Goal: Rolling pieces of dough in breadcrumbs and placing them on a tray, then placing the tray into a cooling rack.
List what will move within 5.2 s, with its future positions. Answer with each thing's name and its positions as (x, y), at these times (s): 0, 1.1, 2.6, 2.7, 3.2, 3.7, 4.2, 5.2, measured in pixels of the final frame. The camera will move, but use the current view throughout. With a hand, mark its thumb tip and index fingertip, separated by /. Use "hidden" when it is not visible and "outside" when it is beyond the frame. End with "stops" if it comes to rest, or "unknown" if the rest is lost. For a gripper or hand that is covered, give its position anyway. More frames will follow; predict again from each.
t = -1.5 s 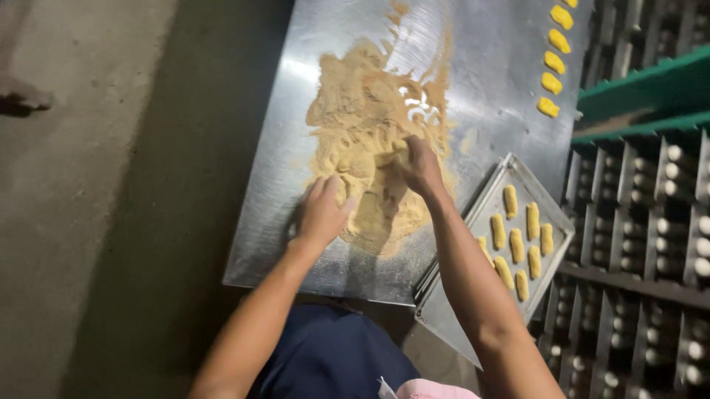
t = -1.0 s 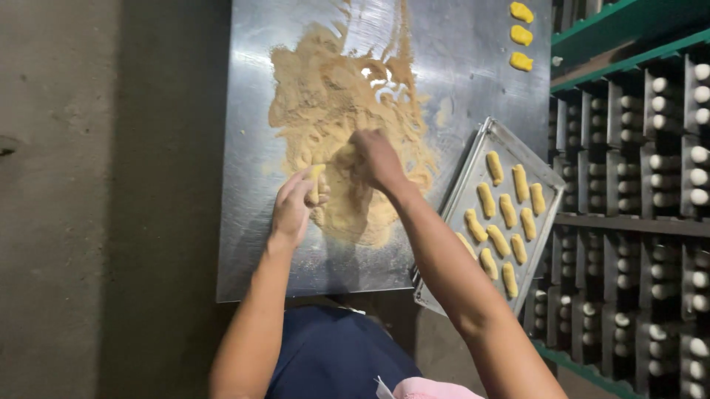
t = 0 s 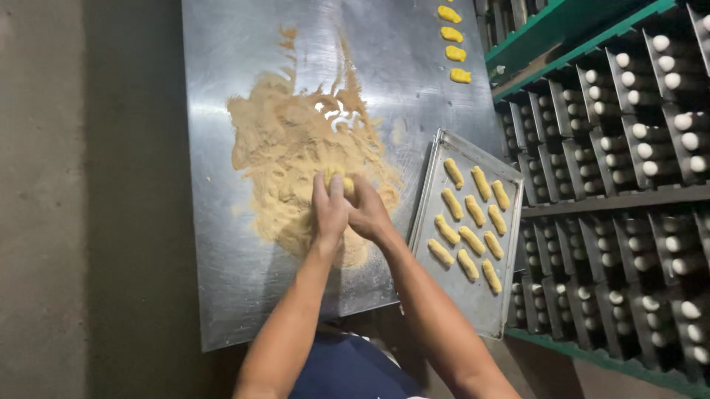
yellow dough roll: (331, 180) (404, 230) (396, 209) (396, 209) hidden hidden hidden (401, 254)
yellow dough roll: (346, 185) (452, 249) (427, 216) (425, 216) (429, 262) stops
yellow dough roll: (351, 190) (461, 256) (456, 275) stops
left hand: (334, 176)/(338, 172) (412, 223)/(403, 212) (392, 214)/(406, 201) (391, 212)/(407, 203) (432, 213)/(433, 176) (425, 214)/(423, 179) (415, 210)/(410, 182) (435, 191)/(435, 166)
right hand: (345, 187)/(350, 170) (453, 256)/(458, 246) (429, 226)/(438, 208) (430, 225)/(434, 209) (446, 230)/(461, 206) (447, 231)/(463, 205) (418, 225)/(433, 200) (437, 193)/(447, 169)

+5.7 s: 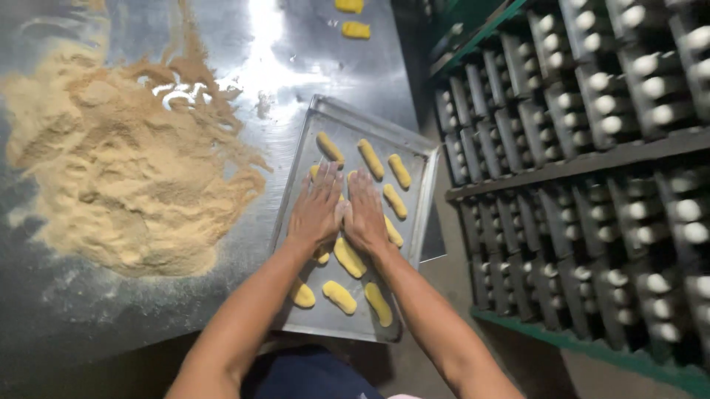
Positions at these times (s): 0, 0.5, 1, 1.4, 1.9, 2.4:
left hand: (345, 203)/(340, 171) (353, 196)/(341, 159) (348, 183)/(339, 150) (347, 168)/(332, 136) (349, 158)/(338, 132) (347, 171)/(334, 145)
right hand: (350, 204)/(357, 175) (372, 208)/(385, 182) (372, 198)/(384, 172) (374, 181)/(385, 154) (357, 170)/(365, 140) (371, 161)/(376, 138)

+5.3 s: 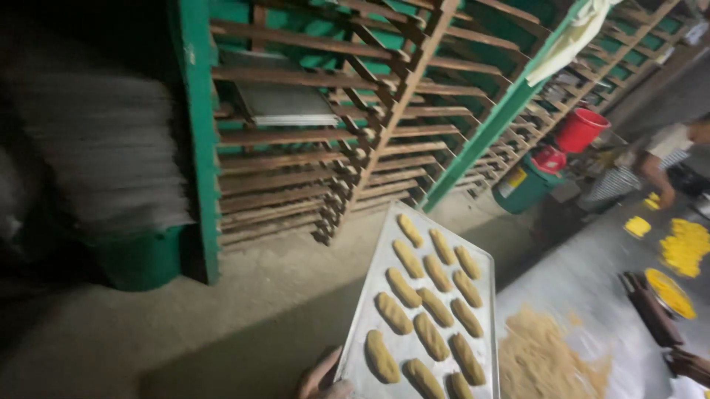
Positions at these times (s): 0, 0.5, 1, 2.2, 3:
metal baking tray: (425, 310) (435, 217) (458, 61) outside outside
yellow dough roll: (380, 357) (402, 251) (425, 79) outside outside
yellow dough roll: (424, 379) (450, 259) (479, 78) outside outside
yellow dough roll: (460, 388) (496, 264) (522, 77) outside outside
left hand: (345, 386)/(353, 346) (362, 291)/(356, 255) (384, 150)/(379, 119) outside outside

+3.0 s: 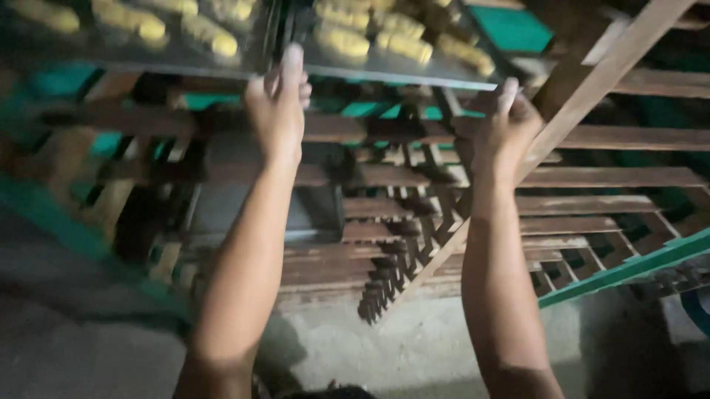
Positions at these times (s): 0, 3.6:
stack of empty metal trays: (266, 199) outside
left hand: (294, 52)/(303, 70) outside
right hand: (513, 80)/(483, 97) outside

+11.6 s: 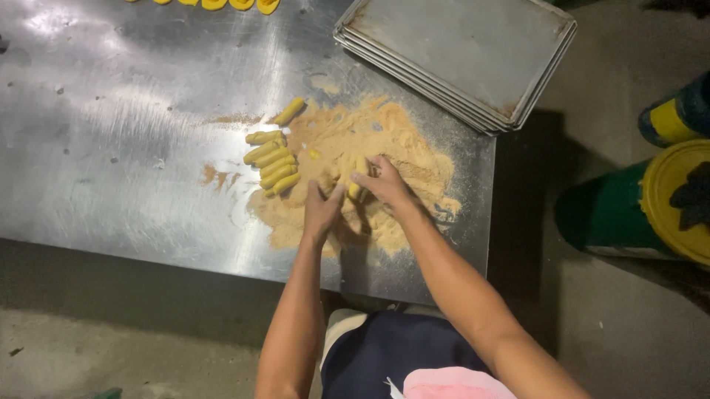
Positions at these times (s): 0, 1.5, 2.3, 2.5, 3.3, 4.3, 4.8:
bunch of yellow dough rolls: (353, 180) (349, 177) (341, 179) (352, 173) (360, 173) (394, 161) (385, 128)
left hand: (339, 189)/(330, 184) (336, 192)/(317, 174) (326, 193)/(310, 181) (341, 194)/(324, 180) (342, 193)/(325, 187) (342, 175)/(350, 162) (338, 228)/(332, 216)
right hand: (354, 180)/(365, 164) (364, 179)/(375, 162) (359, 175)/(367, 159) (374, 172)/(387, 155) (371, 181)/(384, 168) (385, 153)/(395, 136) (386, 140)/(389, 117)

